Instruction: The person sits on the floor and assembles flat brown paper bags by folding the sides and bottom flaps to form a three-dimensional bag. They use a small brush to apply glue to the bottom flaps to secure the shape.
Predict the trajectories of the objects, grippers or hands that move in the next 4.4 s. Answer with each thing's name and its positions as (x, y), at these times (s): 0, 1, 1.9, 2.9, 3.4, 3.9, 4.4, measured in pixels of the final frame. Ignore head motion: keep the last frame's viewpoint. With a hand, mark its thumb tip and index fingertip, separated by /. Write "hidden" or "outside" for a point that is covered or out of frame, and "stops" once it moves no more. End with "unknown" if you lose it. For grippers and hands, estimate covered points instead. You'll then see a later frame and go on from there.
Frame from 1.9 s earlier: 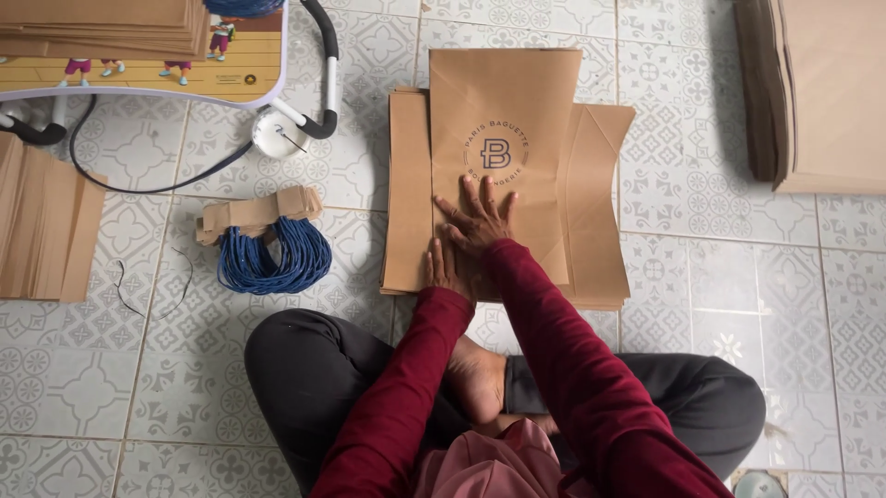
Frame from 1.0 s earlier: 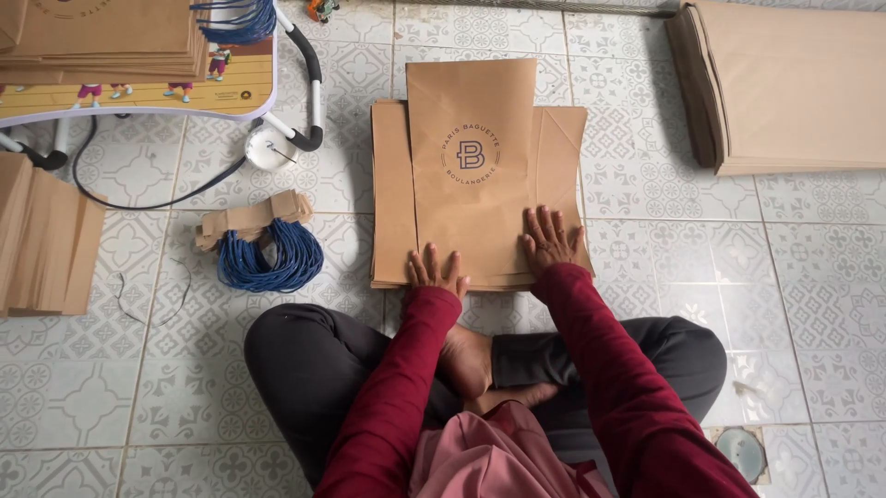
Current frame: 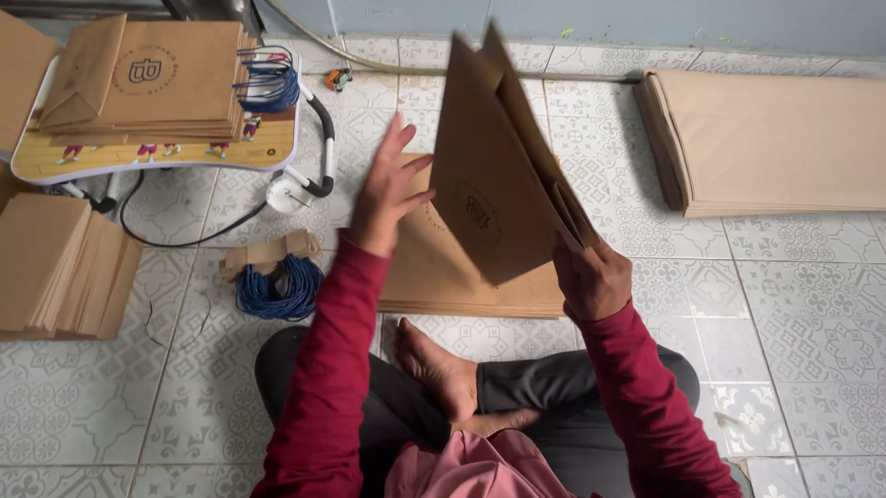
brown paper bag with printed logo: (501, 173) (530, 170) (535, 178) (533, 166) (526, 159) (518, 161) (534, 159)
left hand: (399, 148)/(394, 117) (498, 202)/(491, 180) (484, 185)/(511, 155) (493, 222)/(502, 188) (503, 222)/(493, 220) (502, 206)/(494, 206) (529, 261)/(515, 229)
right hand: (558, 237)/(551, 231) (553, 192)/(521, 147) (576, 211)/(584, 200) (529, 234)/(527, 185) (502, 228)/(506, 219) (538, 230)/(541, 224) (534, 218)/(551, 206)

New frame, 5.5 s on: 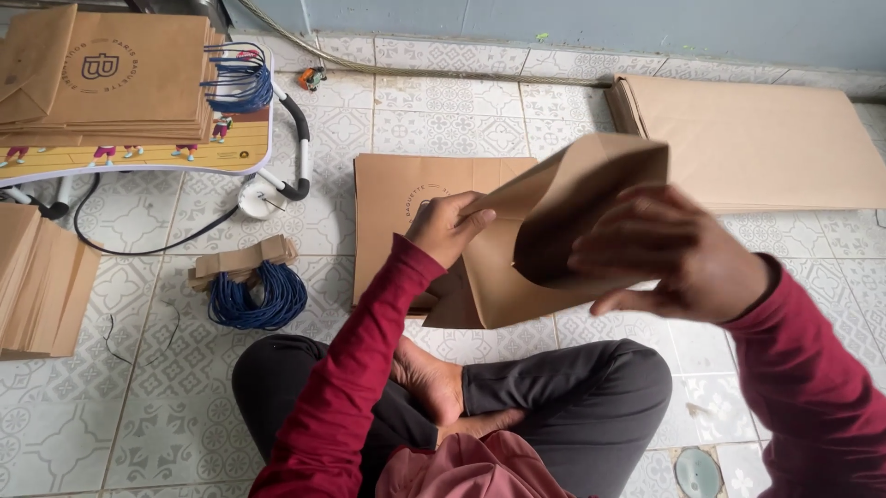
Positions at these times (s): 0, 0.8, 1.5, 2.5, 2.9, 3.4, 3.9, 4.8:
brown paper bag with printed logo: (547, 232) (554, 267) (496, 172) (496, 218) (485, 214) stops
left hand: (494, 211)/(493, 213) (515, 198)/(526, 192) (507, 296)/(480, 204) (469, 235)/(444, 216) (445, 216)/(460, 196) (454, 270)/(450, 227) (456, 269)/(449, 240) (449, 246)/(446, 245)
right hand: (595, 319)/(579, 270) (540, 184)/(549, 190) (568, 107)/(569, 121) (552, 251)/(560, 255) (542, 214)/(501, 167) (492, 276)/(488, 219) (491, 274)/(483, 238) (515, 254)/(519, 250)

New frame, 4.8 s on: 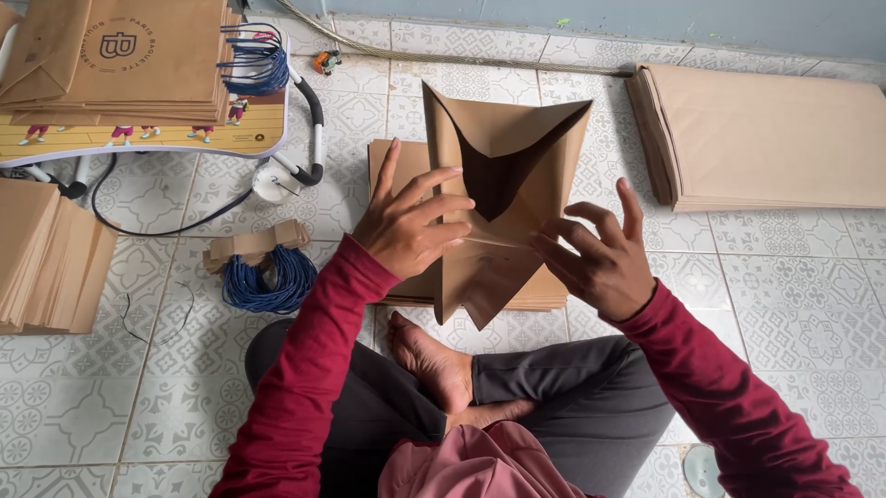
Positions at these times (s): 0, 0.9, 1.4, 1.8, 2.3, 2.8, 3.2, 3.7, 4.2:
brown paper bag with printed logo: (498, 201) (508, 193) (501, 182) (509, 173) (555, 240) (562, 262) (500, 210) (485, 244) (479, 259)
left hand: (467, 233)/(464, 232) (528, 259)/(532, 272) (549, 266)/(530, 242) (527, 265)/(526, 222) (474, 204)/(483, 200) (495, 194)/(505, 194) (448, 246)/(462, 234) (429, 300)/(430, 256) (425, 303)/(426, 275)
right hand: (534, 243)/(538, 239) (560, 233)/(553, 218) (545, 242)/(553, 236) (586, 235)/(582, 215) (574, 198)/(565, 149) (555, 156)/(553, 170) (502, 276)/(498, 275) (543, 319)/(550, 256) (527, 301)/(528, 268)

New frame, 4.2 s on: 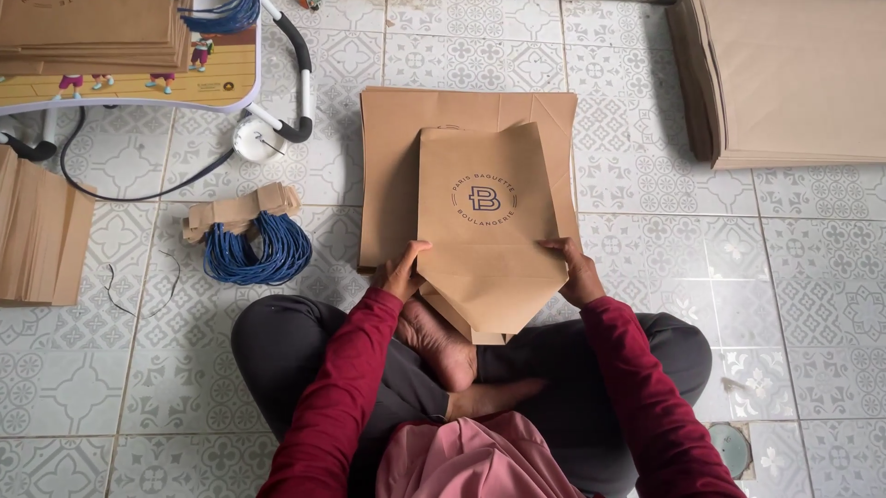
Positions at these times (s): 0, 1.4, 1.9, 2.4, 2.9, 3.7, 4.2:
brown paper bag with printed logo: (487, 228) (470, 212) (469, 210) (472, 211) (472, 216) stops
left hand: (429, 275)/(429, 246) (412, 253)/(412, 245) (420, 248)/(420, 243) (421, 226)/(412, 240) (416, 212)/(417, 221) (449, 267)/(433, 239) (454, 270)/(444, 241)
right hand: (541, 276)/(543, 240) (525, 248)/(520, 246) (524, 255)/(517, 247) (516, 233)/(530, 241) (523, 229)/(531, 238) (497, 270)/(504, 239) (454, 268)/(453, 247)

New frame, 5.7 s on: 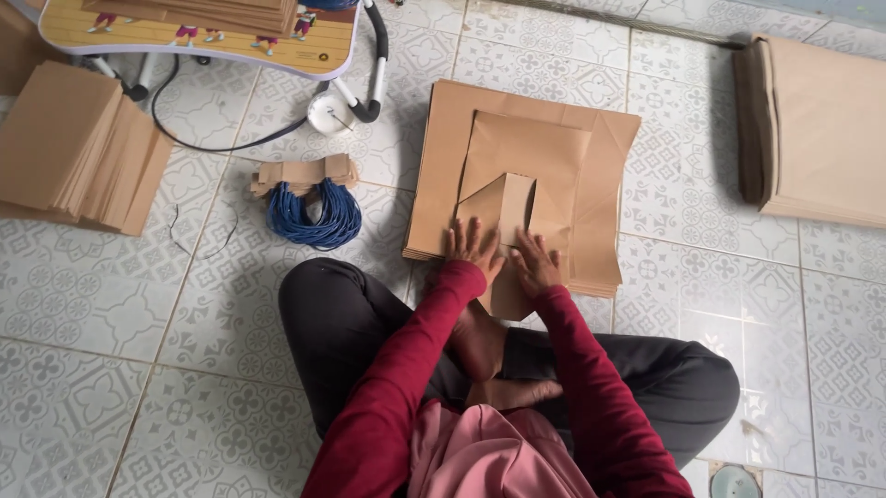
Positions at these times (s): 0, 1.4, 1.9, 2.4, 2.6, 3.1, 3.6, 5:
brown paper bag with printed logo: (518, 210) (517, 209) (511, 214) (515, 212) (515, 210) (544, 200) stops
stack of brown cardboard inserts: (76, 152) (76, 152) (76, 152) (76, 152) (76, 152) (76, 152) (103, 161) (246, 223)
left hand: (503, 258)/(497, 230) (493, 247)/(483, 217) (505, 227)/(494, 195) (495, 239)/(483, 211) (483, 247)/(471, 222) (277, 217)/(284, 208) (16, 240)/(48, 241) (175, 265)/(196, 257)
right hand: (511, 251)/(517, 227) (542, 255)/(544, 226) (518, 231)/(524, 192) (524, 228)/(543, 207) (539, 239)/(551, 218) (333, 242)/(324, 229) (176, 195)/(177, 205) (284, 248)/(282, 259)

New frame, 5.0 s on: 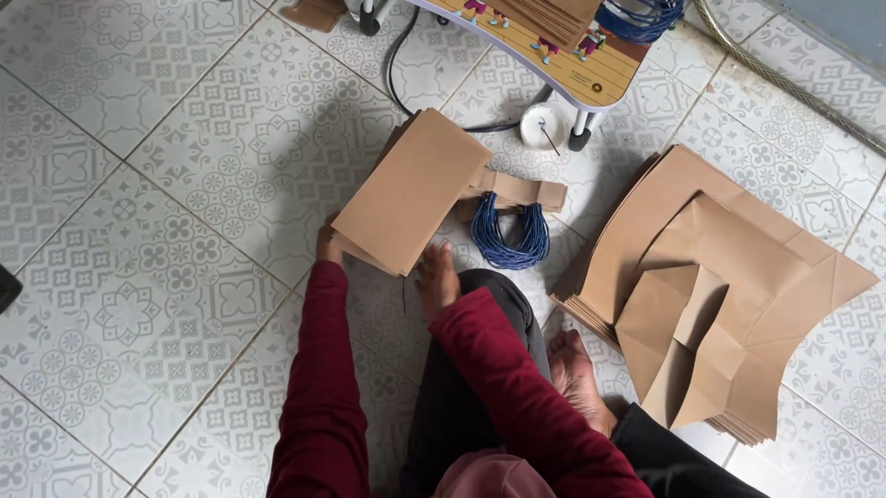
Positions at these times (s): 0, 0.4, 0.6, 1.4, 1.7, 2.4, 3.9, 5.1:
rectangular brown cardboard insert: hidden (427, 195) (426, 191) (572, 205) (771, 356) (738, 368) (692, 351) (705, 365)
left hand: (335, 205)/(349, 201) (398, 230)/(361, 182) (427, 242)/(384, 183) (458, 234)/(444, 206) (661, 319)/(658, 303) (691, 327)/(672, 280) (647, 361)/(680, 340) (686, 389)/(696, 354)
right hand: (451, 245)/(434, 245) (471, 189)/(507, 154) (456, 188)/(485, 151) (658, 214)/(673, 207) (821, 384)/(833, 390) (751, 407)/(808, 409) (695, 374)/(712, 357) (757, 415)/(774, 384)

